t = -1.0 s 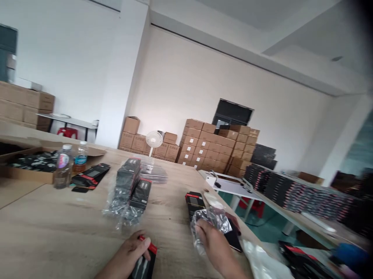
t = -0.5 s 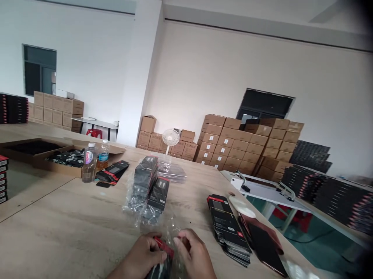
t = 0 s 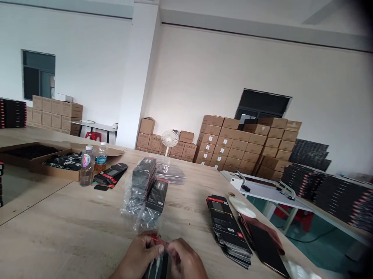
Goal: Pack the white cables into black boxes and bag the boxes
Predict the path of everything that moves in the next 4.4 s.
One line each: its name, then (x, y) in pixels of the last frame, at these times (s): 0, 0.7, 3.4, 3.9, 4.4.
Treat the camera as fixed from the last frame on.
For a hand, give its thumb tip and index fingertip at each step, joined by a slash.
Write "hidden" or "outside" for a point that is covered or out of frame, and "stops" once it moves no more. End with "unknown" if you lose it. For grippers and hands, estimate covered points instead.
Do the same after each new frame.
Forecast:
black and red cable box: (157, 262) (166, 270) (168, 243) (167, 241) (181, 235)
clear plastic bag: (167, 248) (166, 240) (175, 224) (170, 231) (179, 240)
left hand: (165, 244)/(159, 255) (164, 266)/(168, 266) (156, 244)/(158, 234) (161, 254)/(161, 243) (171, 276)/(171, 262)

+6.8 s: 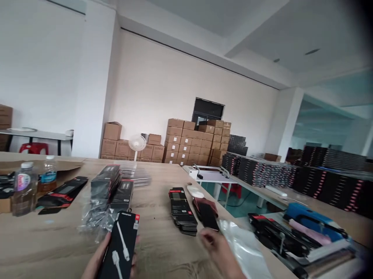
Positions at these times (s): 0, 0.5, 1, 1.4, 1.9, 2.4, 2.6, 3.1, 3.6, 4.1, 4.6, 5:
black and red cable box: (121, 248) (128, 259) (125, 256) (123, 257) (122, 259) (128, 266) (126, 263) (132, 265) (132, 262) (132, 265) (128, 262) (124, 257)
clear plastic bag: hidden hidden hidden (134, 238) (137, 233) (145, 222) (141, 227) (135, 236) (134, 234) (136, 238) (131, 238) (131, 228)
left hand: (114, 229)/(139, 238) (125, 271)/(134, 237) (129, 237)/(129, 263) (128, 246)/(123, 257) (130, 244)/(122, 256) (116, 270)/(127, 242) (120, 265)/(129, 238) (123, 270)/(130, 238) (123, 270)/(129, 237) (128, 278)/(139, 253) (122, 265)/(121, 249) (124, 252)/(131, 235)

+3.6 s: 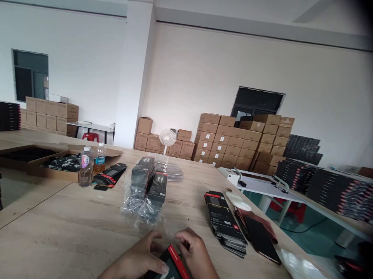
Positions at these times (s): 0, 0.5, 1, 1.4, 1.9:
black and red cable box: (169, 267) (170, 271) (165, 265) (161, 258) (165, 254)
clear plastic bag: (170, 235) (173, 242) (167, 239) (167, 228) (169, 227)
left hand: (161, 273)/(165, 236) outside/(177, 260) (159, 266)/(158, 247) (161, 252)/(167, 236) (163, 243)/(169, 233)
right hand: (180, 242)/(174, 242) (183, 238)/(179, 242) (177, 242)/(174, 247) (175, 240)/(168, 245) (185, 244)/(181, 247)

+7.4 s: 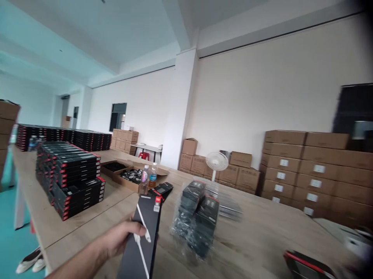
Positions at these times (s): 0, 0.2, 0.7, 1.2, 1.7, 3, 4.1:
black and red cable box: (142, 239) outside outside outside outside outside outside
left hand: (144, 231)/(156, 226) outside (213, 274)/outside outside outside outside outside

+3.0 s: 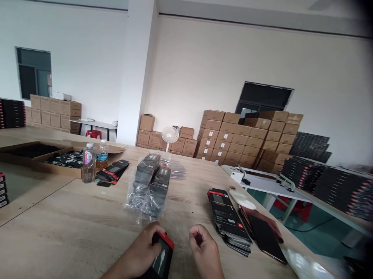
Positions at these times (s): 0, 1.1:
clear plastic bag: (182, 236) (173, 232)
right hand: (191, 234)/(190, 236) (182, 241)/(176, 245)

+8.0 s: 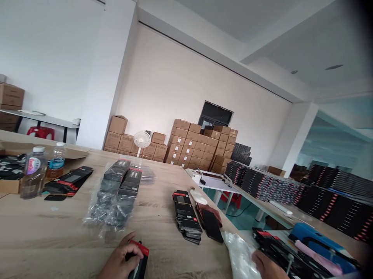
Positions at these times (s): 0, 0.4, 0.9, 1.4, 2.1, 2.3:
black and red cable box: (137, 262) (136, 254) (132, 257) (130, 260) (137, 259) (138, 260)
clear plastic bag: hidden (142, 236) (144, 238) (161, 221) (144, 230) (149, 229)
left hand: (139, 256)/(142, 259) (143, 251)/(141, 262) (139, 245)/(134, 255) (131, 254)/(136, 233) (132, 260)/(136, 239) (133, 264)/(136, 238)

